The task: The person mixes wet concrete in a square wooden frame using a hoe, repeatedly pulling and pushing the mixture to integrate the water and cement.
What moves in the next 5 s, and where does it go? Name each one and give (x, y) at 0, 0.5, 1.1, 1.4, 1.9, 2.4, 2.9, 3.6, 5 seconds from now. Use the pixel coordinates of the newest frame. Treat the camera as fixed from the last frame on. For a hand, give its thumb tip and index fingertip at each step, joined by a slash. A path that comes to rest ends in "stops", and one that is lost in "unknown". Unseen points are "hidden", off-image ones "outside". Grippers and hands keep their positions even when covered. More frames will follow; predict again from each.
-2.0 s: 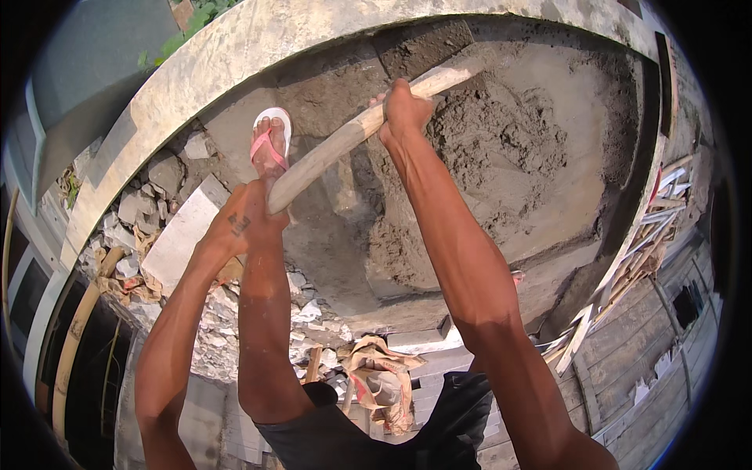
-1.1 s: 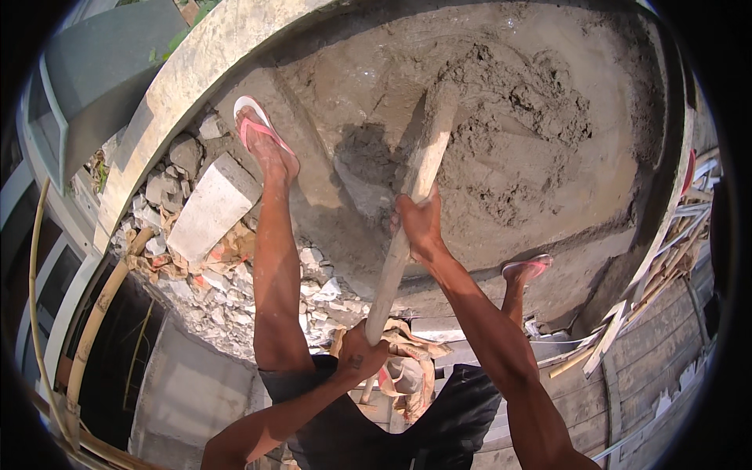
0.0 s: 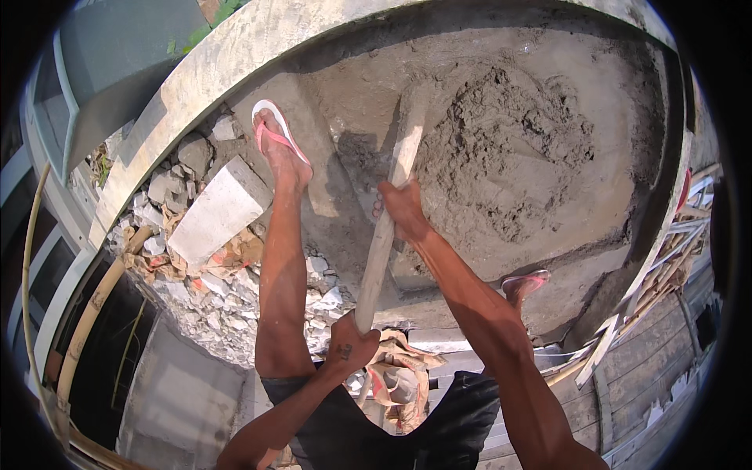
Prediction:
wooden-handled hoe: (402, 164) (365, 124) (458, 230) (502, 242) (448, 135) (482, 269) (541, 132) (600, 186) (523, 204)
left hand: (372, 330)/(364, 321) (359, 278)/(353, 283) (475, 365)/(471, 363) (461, 366)/(457, 350) (471, 285)/(469, 290) (432, 384)/(428, 372) (495, 272)/(483, 272) (504, 273)/(496, 260) (454, 317)/(449, 308)
right hand: (377, 182)/(389, 172) (348, 136)/(372, 127) (445, 255)/(455, 237) (479, 261)/(488, 244) (435, 150)/(455, 137) (458, 300)/(464, 286) (518, 135)/(523, 135) (585, 172)/(584, 175) (507, 207)/(511, 205)

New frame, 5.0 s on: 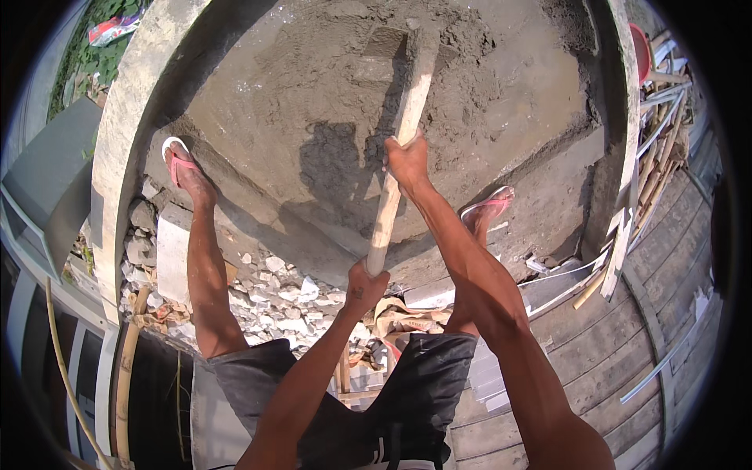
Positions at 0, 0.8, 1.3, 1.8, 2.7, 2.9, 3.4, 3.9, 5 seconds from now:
wooden-handled hoe: (408, 127) (540, 34) (432, 160) (477, 144) (497, 92) (485, 103) (488, 100) hidden outside
left hand: (382, 273)/(377, 265) (486, 134)/(473, 130) (354, 284)/(348, 271) (363, 246)/(360, 221) (471, 162)/(455, 133) (461, 190)/(446, 163) (390, 191)/(378, 166) outside (413, 121)/(404, 124)
right hand: (385, 139)/(395, 134) (521, 28)/(519, 34) (409, 165)/(411, 166) (454, 136)/(460, 138) (470, 87)/(482, 99) (459, 100)/(456, 108) (492, 79)/(494, 82) unknown

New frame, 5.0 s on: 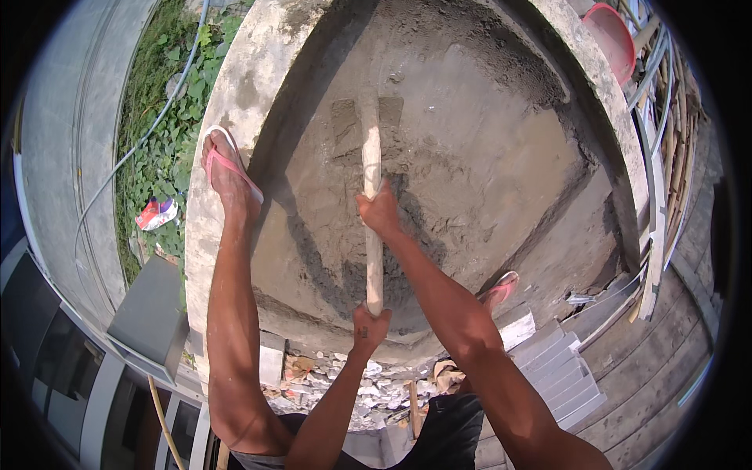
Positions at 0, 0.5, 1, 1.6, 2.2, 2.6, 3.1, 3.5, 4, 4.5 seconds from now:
wooden-handled hoe: (371, 179) (423, 298) (497, 40) (452, 14) (436, 108) (413, 227) (428, 322) (436, 289) (522, 220) (545, 113)
left hand: (386, 310)/(381, 312) (387, 390)/(379, 382) (429, 180)/(425, 163) (450, 151)/(440, 155) (441, 251)/(433, 258) (404, 343)/(399, 345) (381, 388)/(376, 380) (380, 376)/(374, 368) (448, 310)/(446, 303) (470, 183)/(466, 170)
right hand: (358, 195)/(378, 180) (402, 316)/(409, 307) (471, 37)/(484, 35) (435, 26)/(452, 25) (420, 124)/(437, 114) (402, 241)/(419, 228) (414, 336)/(417, 330) (420, 298)/(423, 297) (511, 223)/(513, 224) (533, 99)/(534, 103)

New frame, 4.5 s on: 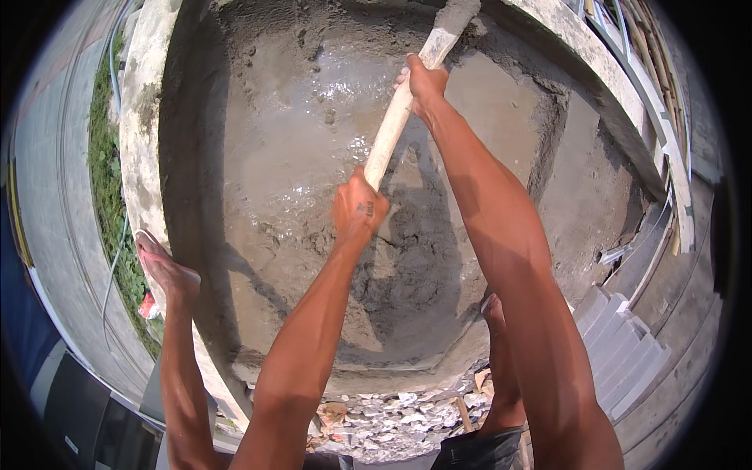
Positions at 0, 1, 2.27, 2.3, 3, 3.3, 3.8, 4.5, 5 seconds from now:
wooden-handled hoe: (429, 59) (388, 321) (336, 379) (334, 383) (425, 278) (556, 192) (475, 287) (343, 425) (385, 239)
left hand: (372, 193)/(364, 178) (356, 427)/(351, 415) (198, 395)/(200, 381) (193, 391)/(194, 379) (362, 410)/(354, 398) (498, 312)/(489, 300) (433, 392)/(418, 383) (186, 426)/(185, 413) (364, 399)/(356, 382)
right hand: (407, 52)/(417, 56) (365, 335)/(368, 335) (318, 370)/(319, 364) (309, 375)/(310, 368) (402, 284)/(407, 279) (533, 189)/(538, 186) (455, 286)/(456, 289) (309, 420)/(312, 413) (361, 255)/(376, 242)

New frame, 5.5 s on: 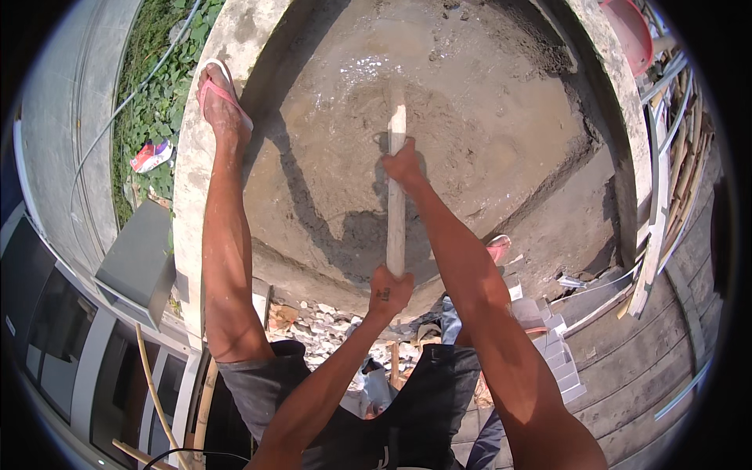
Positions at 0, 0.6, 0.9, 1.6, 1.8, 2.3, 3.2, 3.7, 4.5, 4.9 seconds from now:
wooden-handled hoe: (397, 135) (376, 259) (392, 268) (409, 227) (439, 207) (444, 187) (415, 199) (558, 181) (403, 257) (410, 248)
left hand: (408, 275)/(399, 281) (237, 294)/(245, 267) (233, 271)/(238, 246) (364, 335)/(357, 323) (388, 320)/(384, 307) (396, 290)/(391, 281) (331, 297)/(325, 282) (499, 241)/(488, 229) (278, 292)/(280, 271) (305, 332)/(298, 314)
right hand: (383, 154)/(406, 141) (366, 242)/(363, 244) (379, 248)/(376, 246) (389, 228)/(391, 228) (419, 211)/(428, 207) (424, 183)/(427, 183) (394, 193)/(397, 195) (542, 167)/(540, 169) (389, 245)/(386, 247) (392, 244)/(392, 245)

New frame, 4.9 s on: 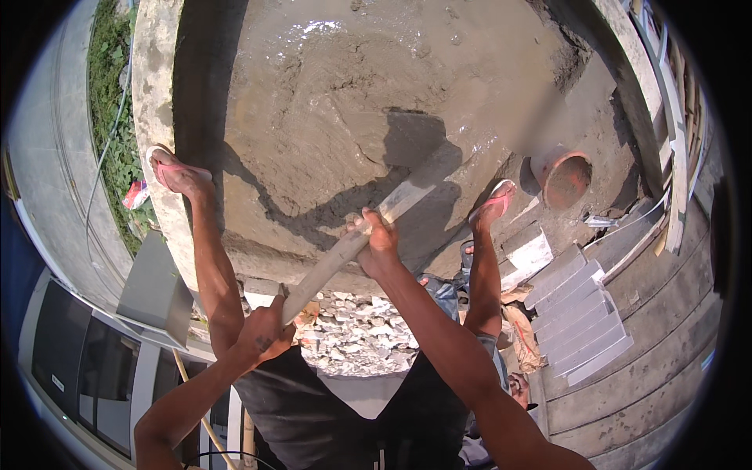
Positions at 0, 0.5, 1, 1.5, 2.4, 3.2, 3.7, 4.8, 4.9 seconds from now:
wooden-handled hoe: (388, 211) (404, 61) (390, 114) (357, 75) (415, 237) (419, 183) (490, 215) (604, 271) (610, 278)
left hand: (286, 324)/(279, 305) (370, 234)/(360, 222) (391, 268)/(380, 256) (354, 230)/(345, 213) (380, 334)/(372, 318) (419, 332)/(399, 322) (426, 354)/(409, 332) (552, 422)/(541, 395) (538, 415)/(532, 382)
right hand: (361, 211)/(364, 212) (383, 72)/(406, 65) (373, 136)/(392, 124) (335, 93)/(350, 76) (389, 249)/(395, 243) (399, 187)/(402, 191) (459, 202)/(457, 204) (575, 254)/(570, 255) (590, 264)/(585, 263)

